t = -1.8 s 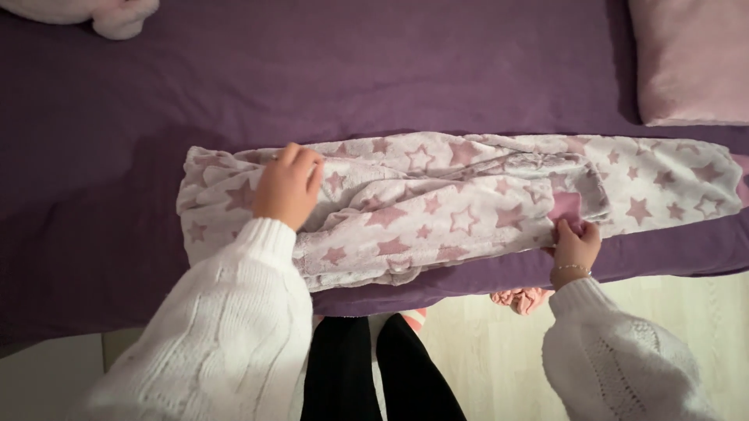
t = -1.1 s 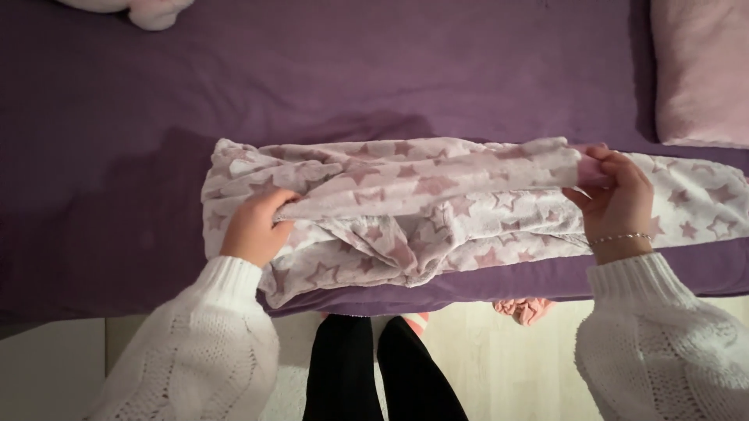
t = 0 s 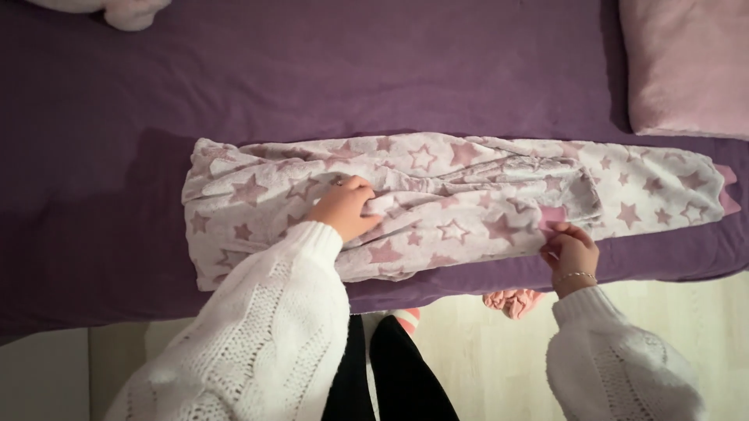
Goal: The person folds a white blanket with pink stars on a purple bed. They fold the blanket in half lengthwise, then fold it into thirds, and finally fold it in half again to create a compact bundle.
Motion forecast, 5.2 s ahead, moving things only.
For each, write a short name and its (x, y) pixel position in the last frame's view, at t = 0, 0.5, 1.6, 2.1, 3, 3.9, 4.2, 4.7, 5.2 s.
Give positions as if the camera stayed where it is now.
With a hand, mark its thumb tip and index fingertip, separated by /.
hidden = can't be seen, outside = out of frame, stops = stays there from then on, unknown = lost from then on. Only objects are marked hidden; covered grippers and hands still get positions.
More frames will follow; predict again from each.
white fleece onesie with pink stars: (433, 205) (434, 201) (428, 202) (416, 199) (384, 195) (392, 198) (387, 198) (401, 195) (487, 190)
left hand: (379, 223)/(371, 203) (361, 169)/(351, 153) (384, 232)/(382, 196) (235, 207)/(232, 180) (246, 311)/(255, 303) (190, 272)/(202, 260) (203, 176)/(195, 183) (217, 157)/(214, 154) (396, 58)/(327, 66)
right hand: (551, 245)/(557, 228) (555, 212)/(555, 193) (465, 205)/(490, 177) (319, 242)/(342, 203) (316, 302)/(298, 291) (268, 296)/(259, 245) (277, 278)/(262, 242) (285, 250)/(274, 220) (364, 230)/(395, 189)

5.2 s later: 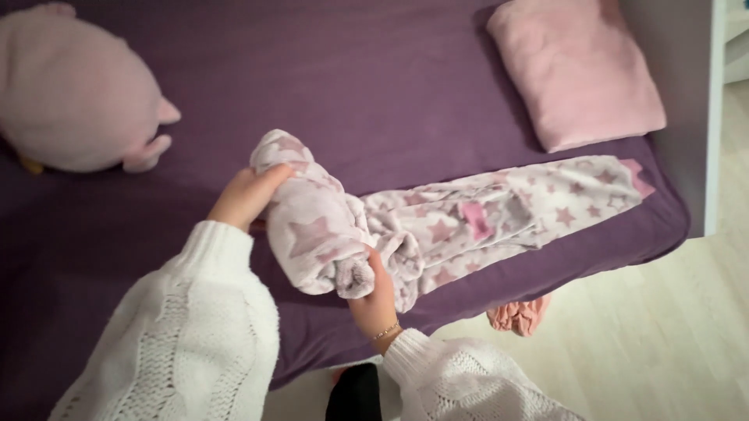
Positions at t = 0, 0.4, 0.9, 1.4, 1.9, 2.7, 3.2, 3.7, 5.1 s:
white fleece onesie with pink stars: (415, 228) (474, 191) (492, 215) (488, 212) (493, 216) (495, 219) (494, 227) (496, 224) (469, 220)
left hand: (318, 171)/(285, 177) (459, 141)/(446, 142) (407, 212)/(403, 209) (412, 178)/(407, 173) (478, 149)/(458, 152) (505, 148)/(485, 159) (502, 150)/(498, 152) (487, 153)/(472, 162) (370, 173)/(373, 169)
right hand: (339, 278)/(355, 243) (468, 235)/(481, 223) (527, 244)/(506, 256) (562, 254)/(550, 263) (524, 262)/(530, 261) (556, 261)/(541, 259) (547, 272)/(540, 276) (544, 272)/(529, 279) (422, 308)/(421, 302)

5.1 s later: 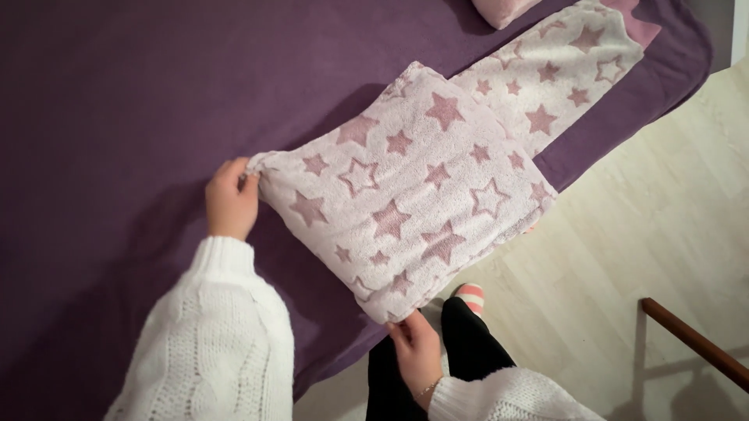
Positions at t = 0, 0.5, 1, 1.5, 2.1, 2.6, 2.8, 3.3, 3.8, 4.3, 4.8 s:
white fleece onesie with pink stars: (415, 181) (424, 180) (425, 184) (429, 184) (419, 172) (423, 171) (415, 171) (409, 159) (409, 177) (418, 158) (501, 87)
left hand: (255, 178)/(257, 169) (315, 206)/(301, 185) (298, 202)/(288, 206) (296, 201)/(282, 182) (430, 236)/(416, 189) (438, 202)/(396, 156) (418, 197)/(384, 155) (414, 187)/(383, 147) (315, 252)/(285, 240) (310, 213)/(321, 207) (412, 84)/(429, 99)
right hand: (389, 322)/(387, 313) (367, 309)/(374, 308) (389, 321)/(390, 312) (399, 306)/(401, 296) (455, 258)/(457, 248) (451, 178)/(459, 136) (427, 187)/(432, 140) (425, 179)/(429, 135) (398, 254)/(408, 194) (361, 245)/(395, 176) (537, 77)/(549, 43)

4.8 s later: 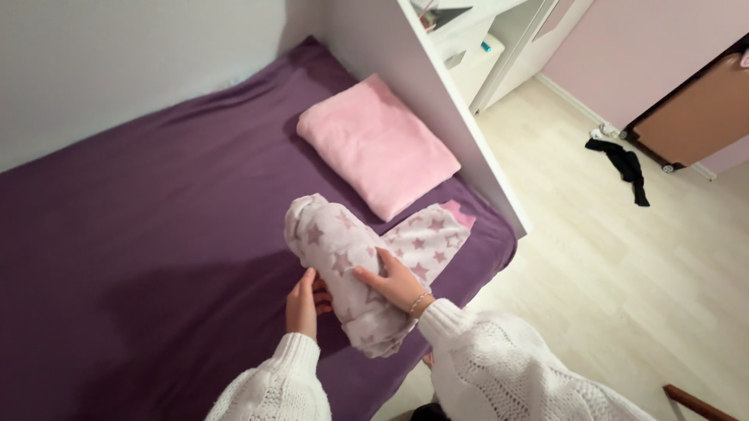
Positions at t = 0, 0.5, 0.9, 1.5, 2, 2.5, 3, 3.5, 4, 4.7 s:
white fleece onesie with pink stars: (357, 269) (431, 218) (440, 217) (436, 220) (432, 223) (432, 225) (432, 228) (433, 230) (432, 227) (427, 238)
left hand: (311, 271)/(324, 275) (427, 201)/(416, 203) (474, 243)/(460, 235) (433, 236)/(420, 215) (429, 235)/(416, 214) (418, 242)/(405, 226) (396, 244)/(383, 263) (400, 237)/(386, 262) (388, 247)/(390, 267) (380, 255)/(390, 263)
right hand: (354, 272)/(375, 249) (461, 186)/(450, 203) (481, 186)/(481, 198) (447, 221)/(445, 196) (443, 221)/(440, 198) (450, 214)/(448, 193) (464, 180)/(464, 194) (462, 184)/(462, 199) (461, 173)/(450, 199) (467, 197)/(452, 209)

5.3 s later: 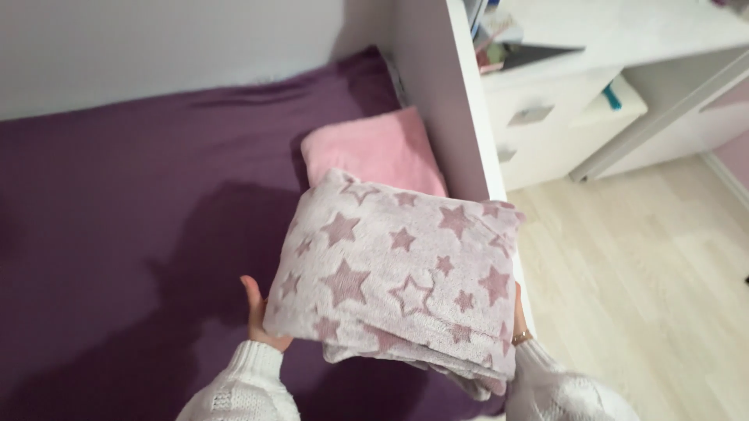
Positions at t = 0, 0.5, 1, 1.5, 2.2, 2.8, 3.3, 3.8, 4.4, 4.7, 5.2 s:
white fleece onesie with pink stars: (396, 278) (406, 222) (403, 202) (391, 190) (384, 184) (388, 178) (395, 182) stops
left hand: (241, 281)/(301, 267) (345, 229)/(357, 219) (373, 210)/(348, 197) (370, 197)/(349, 178) (323, 173)/(314, 152) (390, 171)/(377, 146) (365, 230)/(364, 204) (255, 230)/(266, 204) outside outside unknown
right hand: (454, 281)/(433, 269) (451, 261)/(439, 245) (438, 247)/(433, 237) (418, 253)/(415, 250) (456, 194)/(458, 202) (388, 182)/(403, 158) (403, 224)/(410, 197) (435, 297)/(440, 276) (461, 310)/(446, 271) (419, 365)/(399, 341) outside

